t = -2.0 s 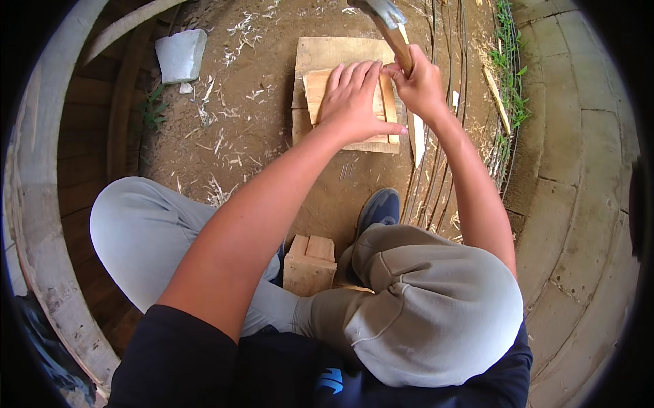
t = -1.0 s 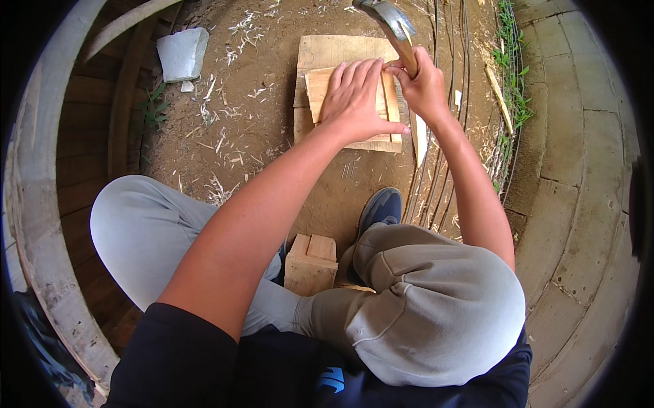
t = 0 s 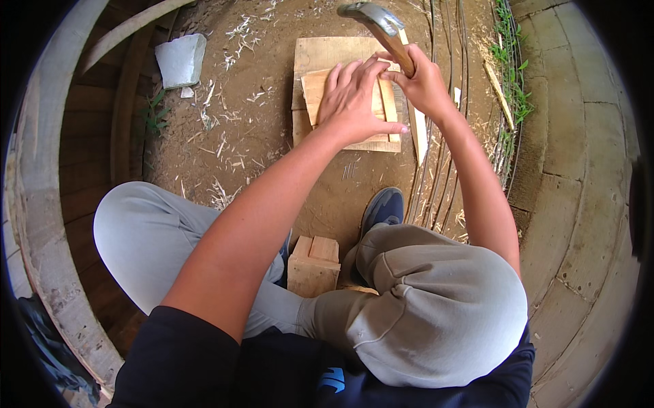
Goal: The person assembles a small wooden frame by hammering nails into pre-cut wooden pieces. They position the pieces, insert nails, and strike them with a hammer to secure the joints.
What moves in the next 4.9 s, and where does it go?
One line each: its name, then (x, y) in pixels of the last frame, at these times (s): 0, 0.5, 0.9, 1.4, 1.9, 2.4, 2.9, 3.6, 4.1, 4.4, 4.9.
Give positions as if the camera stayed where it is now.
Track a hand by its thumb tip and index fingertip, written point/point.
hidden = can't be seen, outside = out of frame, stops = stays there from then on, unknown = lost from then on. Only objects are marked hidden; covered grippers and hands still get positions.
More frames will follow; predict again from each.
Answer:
claw hammer with wooden handle: (392, 43) (425, 52) (401, 33) (401, 33) (386, 43) (390, 43) (393, 43) (383, 36) (371, 34) (386, 32) (427, 71)
left hand: (402, 131)/(384, 60) (404, 132)/(383, 60) (401, 130)/(380, 57) (402, 138)/(372, 58) (383, 83)/(375, 62) (386, 73)/(378, 69) (383, 73)/(377, 73) (390, 74)/(378, 70) (385, 71)/(377, 69) stops
right hand: (385, 69)/(395, 51) (404, 91)/(419, 84) (387, 66)/(403, 53) (388, 68)/(403, 53) (389, 70)/(395, 51) (390, 68)/(397, 50) (392, 72)/(403, 54) (397, 63)/(397, 48) (394, 59)/(394, 46) (390, 58)/(399, 48) (436, 98)/(444, 110)

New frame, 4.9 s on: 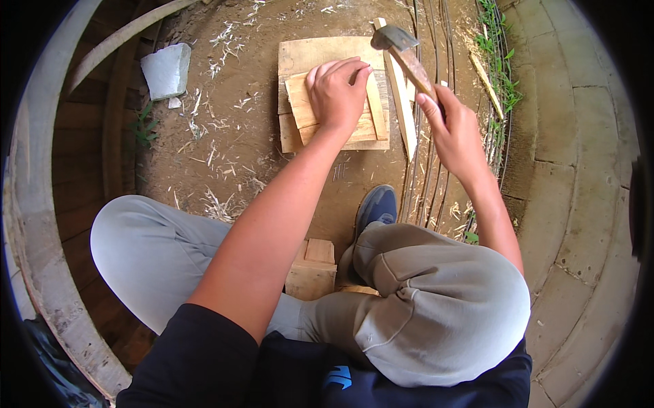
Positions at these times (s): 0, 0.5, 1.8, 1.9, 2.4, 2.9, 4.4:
claw hammer with wooden handle: (411, 66) (406, 76) (412, 67) (413, 72) (414, 70) (402, 78) (397, 83)
left hand: (368, 69)/(365, 70) (372, 68)/(365, 66) (371, 68)/(364, 66) (371, 69)/(364, 67) (371, 69)/(366, 66) (370, 70)/(365, 67) (366, 142)/(354, 61)
right hand: (421, 93)/(431, 105) (416, 106)/(427, 113) (418, 99)/(431, 107) (414, 106)/(429, 114) (416, 106)/(430, 113) (409, 109)/(423, 117) (366, 113)/(386, 103)

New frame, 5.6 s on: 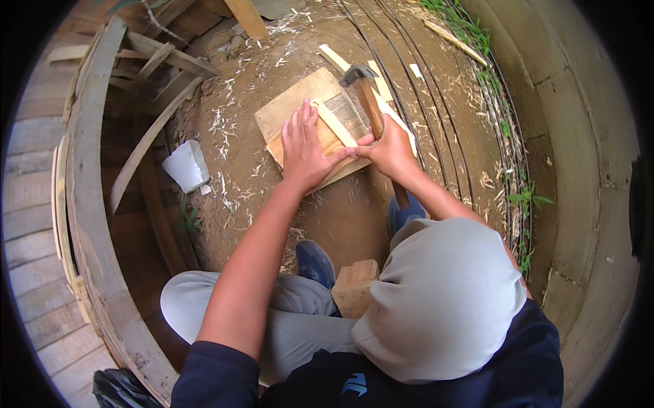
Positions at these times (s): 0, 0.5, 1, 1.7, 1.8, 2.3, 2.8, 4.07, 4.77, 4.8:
claw hammer with wooden handle: (369, 102) (375, 102) (346, 95) (351, 90) (350, 102) (342, 80) (340, 70) (343, 94) (349, 93) (351, 89)
small metal nail: hidden hidden (311, 105) (311, 105) (311, 105) (311, 105) (314, 101) (321, 98) stops
left hand: (355, 154)/(312, 107) (354, 141)/(311, 105) (358, 136)/(305, 99) (361, 131)/(309, 98) (362, 132)/(310, 98) (359, 130)/(311, 93) (359, 132)/(320, 94) (359, 132)/(319, 95) (360, 132)/(306, 97) (360, 132)/(306, 96)
right hand: (352, 151)/(369, 127) (356, 152)/(382, 129) (373, 119)/(378, 108) (371, 116)/(376, 104) (374, 121)/(378, 110) (364, 101)/(374, 93) (350, 85)/(370, 87) (367, 113)/(375, 103) (372, 116)/(377, 103) (371, 116)/(375, 102)

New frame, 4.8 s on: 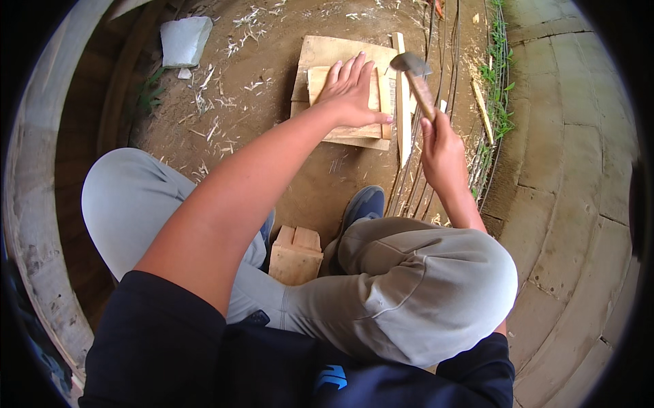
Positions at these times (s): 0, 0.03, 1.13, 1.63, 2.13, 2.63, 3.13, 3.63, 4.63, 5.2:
claw hammer with wooden handle: (421, 90) (426, 89) (422, 84) (416, 84) (413, 90) (419, 83) (427, 81) (421, 84) (424, 87) (429, 77)
left hand: (390, 121)/(367, 59) (390, 120)/(367, 59) (390, 120)/(381, 68) (389, 120)/(381, 68) (390, 119)/(373, 61) (390, 120)/(370, 61) (389, 119)/(369, 61) (387, 120)/(370, 61) (389, 120)/(372, 61) (389, 121)/(377, 65)
right hand: (425, 120)/(432, 113) (426, 119)/(433, 111) (426, 113)/(431, 110) (424, 115)/(431, 114) (422, 117)/(430, 111) (424, 114)/(429, 112) (429, 111)/(436, 111) (424, 115)/(431, 108) (424, 119)/(430, 113) (430, 107)/(437, 104)

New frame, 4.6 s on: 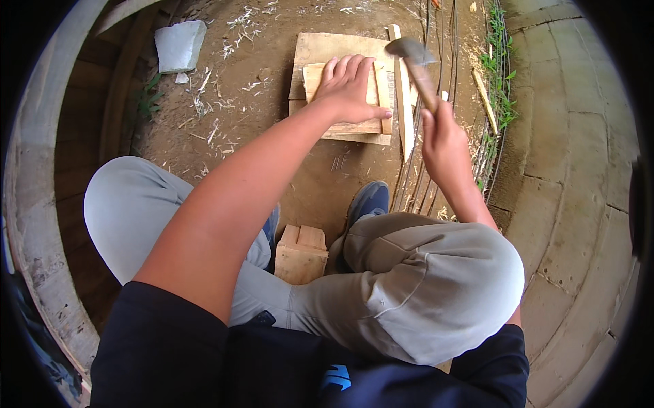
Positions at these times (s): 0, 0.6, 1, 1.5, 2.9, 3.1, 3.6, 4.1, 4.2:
claw hammer with wooden handle: (422, 80) (427, 69) (417, 74) (424, 78) (417, 75) (415, 75) (413, 72) (437, 60) (411, 76)
right hand: (424, 112)/(430, 105) (430, 100)/(437, 96) (424, 103)/(431, 106) (428, 109)/(435, 109) (427, 104)/(434, 107) (422, 106)/(429, 110) (424, 100)/(433, 104) (436, 92)/(442, 94) (423, 102)/(431, 103)

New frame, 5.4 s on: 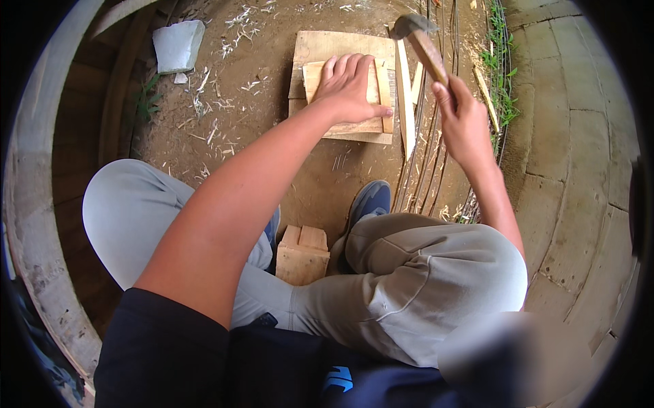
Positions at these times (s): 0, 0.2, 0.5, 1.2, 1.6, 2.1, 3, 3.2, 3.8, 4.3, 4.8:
claw hammer with wooden handle: (428, 55) (418, 63) (429, 32) (419, 51) (433, 37) (414, 63) (430, 42) (413, 71) (438, 35) (409, 67) (447, 27)
right hand: (436, 85)/(441, 91) (428, 88)/(434, 99) (438, 61)/(444, 78) (429, 85)/(437, 92) (442, 69)/(446, 82) (429, 81)/(435, 92) (437, 73)/(444, 88) (426, 89)/(432, 99) (440, 67)/(439, 85) (425, 82)/(431, 94) (444, 58)/(447, 76)

